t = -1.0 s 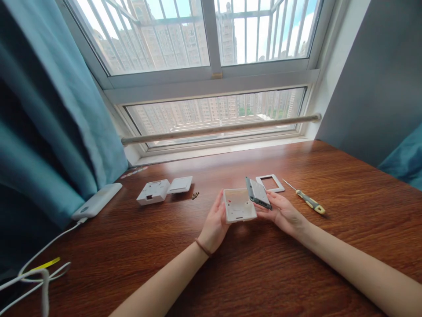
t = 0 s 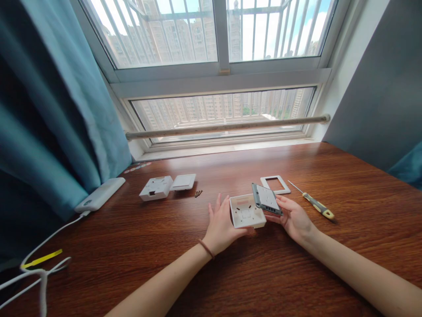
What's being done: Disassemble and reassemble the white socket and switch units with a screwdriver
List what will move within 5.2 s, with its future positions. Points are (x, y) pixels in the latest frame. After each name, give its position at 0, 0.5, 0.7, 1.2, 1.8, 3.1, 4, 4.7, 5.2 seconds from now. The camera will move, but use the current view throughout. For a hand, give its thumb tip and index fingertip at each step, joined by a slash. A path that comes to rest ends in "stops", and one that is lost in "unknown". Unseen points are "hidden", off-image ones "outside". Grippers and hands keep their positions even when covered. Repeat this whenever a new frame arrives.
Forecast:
white square mounting box: (247, 212) (248, 213) (248, 213) (246, 217) (247, 220) stops
grey and white socket module: (266, 199) (267, 201) (266, 201) (259, 204) (252, 207) (249, 208) stops
left hand: (251, 231)/(240, 200) (255, 234)/(242, 200) (255, 234)/(240, 200) (250, 226)/(238, 192) (248, 230)/(238, 194) (242, 229)/(238, 198) stops
right hand: (274, 201)/(269, 196) (274, 202)/(269, 196) (273, 202)/(269, 197) (269, 202)/(263, 196) (265, 207)/(260, 192) (258, 232)/(255, 197) (258, 228)/(255, 198) (258, 225)/(254, 199) (259, 225)/(253, 200)

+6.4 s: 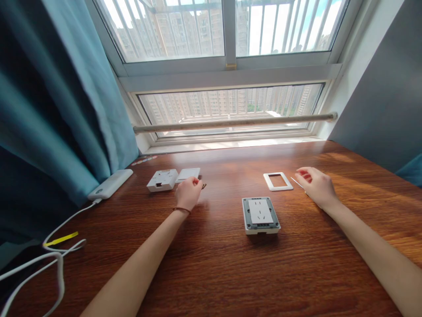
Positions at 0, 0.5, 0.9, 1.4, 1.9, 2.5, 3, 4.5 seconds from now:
yellow and grey screwdriver: (301, 185) (310, 191) (314, 190) (296, 183) (304, 172) (295, 181) (295, 182) (274, 179)
small dark screw: hidden hidden (202, 188) (227, 188) (230, 191) (250, 206) stops
left hand: (203, 182)/(202, 185) (201, 187)/(199, 190) (204, 186)/(202, 188) (227, 188)/(225, 191) (231, 194)/(232, 189) (249, 206)/(250, 207) stops
right hand: (295, 175)/(295, 172) (303, 192)/(307, 180) (309, 186)/(308, 175) (295, 182)/(291, 173) (295, 173)/(293, 172) (291, 181)/(293, 185) (291, 181)/(292, 185) (269, 179)/(275, 182)

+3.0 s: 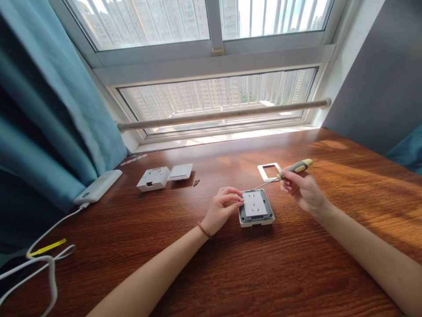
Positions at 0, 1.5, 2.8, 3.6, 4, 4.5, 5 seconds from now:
yellow and grey screwdriver: (288, 173) (265, 171) (264, 176) (262, 180) (248, 176) (252, 177) (254, 179)
left hand: (243, 203)/(245, 203) (241, 201)/(243, 202) (244, 205)/(247, 205) (247, 218)/(247, 192) (248, 220)/(248, 191) (249, 228)/(248, 190) (250, 230)/(248, 191)
right hand: (283, 172)/(285, 176) (262, 171)/(268, 174) (257, 186)/(262, 186) (254, 186)/(259, 187) (246, 185)/(248, 177) (246, 187)/(251, 181) (243, 189)/(251, 183)

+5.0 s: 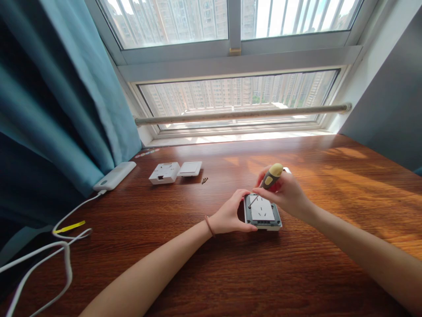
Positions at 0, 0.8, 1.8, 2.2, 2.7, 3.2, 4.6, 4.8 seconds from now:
right hand: (254, 191)/(262, 186) (258, 183)/(260, 172) (259, 184)/(267, 180) (263, 187)/(261, 174) (258, 186)/(260, 176) (257, 183)/(263, 176) (257, 186)/(256, 168) (264, 181)/(258, 164)

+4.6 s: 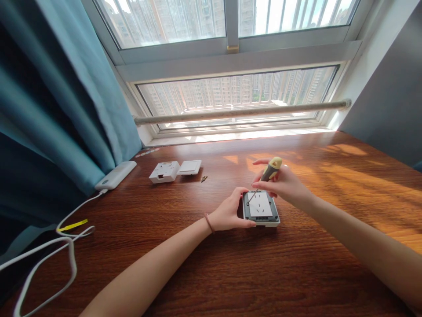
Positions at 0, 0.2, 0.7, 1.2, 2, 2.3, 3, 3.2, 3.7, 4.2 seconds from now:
right hand: (254, 183)/(254, 165) (261, 177)/(255, 162) (255, 180)/(259, 172) (260, 180)/(270, 175) (258, 179)/(264, 175) (262, 182)/(257, 176) (260, 184)/(255, 173) (257, 186)/(263, 181) (260, 186)/(254, 177) (255, 183)/(260, 177)

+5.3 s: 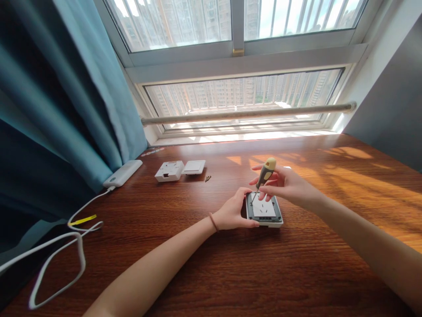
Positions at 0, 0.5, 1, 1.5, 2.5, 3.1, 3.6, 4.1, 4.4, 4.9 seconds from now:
yellow and grey screwdriver: (264, 176) (262, 182) (267, 175) (266, 178) (323, 189) (319, 191) (319, 191) (334, 198) (320, 192) (299, 189)
small dark screw: hidden hidden hidden hidden (206, 180) (206, 180) (206, 180) (226, 177) (269, 195) (287, 192)
left hand: (259, 227)/(256, 192) (259, 227)/(257, 193) (259, 228)/(256, 193) (259, 228)/(256, 192) (243, 196)/(242, 186) (205, 179)/(204, 183) (204, 182)/(203, 183) (225, 179)/(224, 181) (264, 196)/(261, 196) (284, 192)/(282, 193)
right hand: (259, 189)/(254, 174) (252, 189)/(262, 189) (257, 184)/(258, 172) (257, 191)/(260, 186) (318, 185)/(320, 185) (316, 188)/(316, 187) (316, 188)/(315, 187) (319, 190)/(327, 198) (299, 195)/(303, 195) (285, 194)/(285, 185)

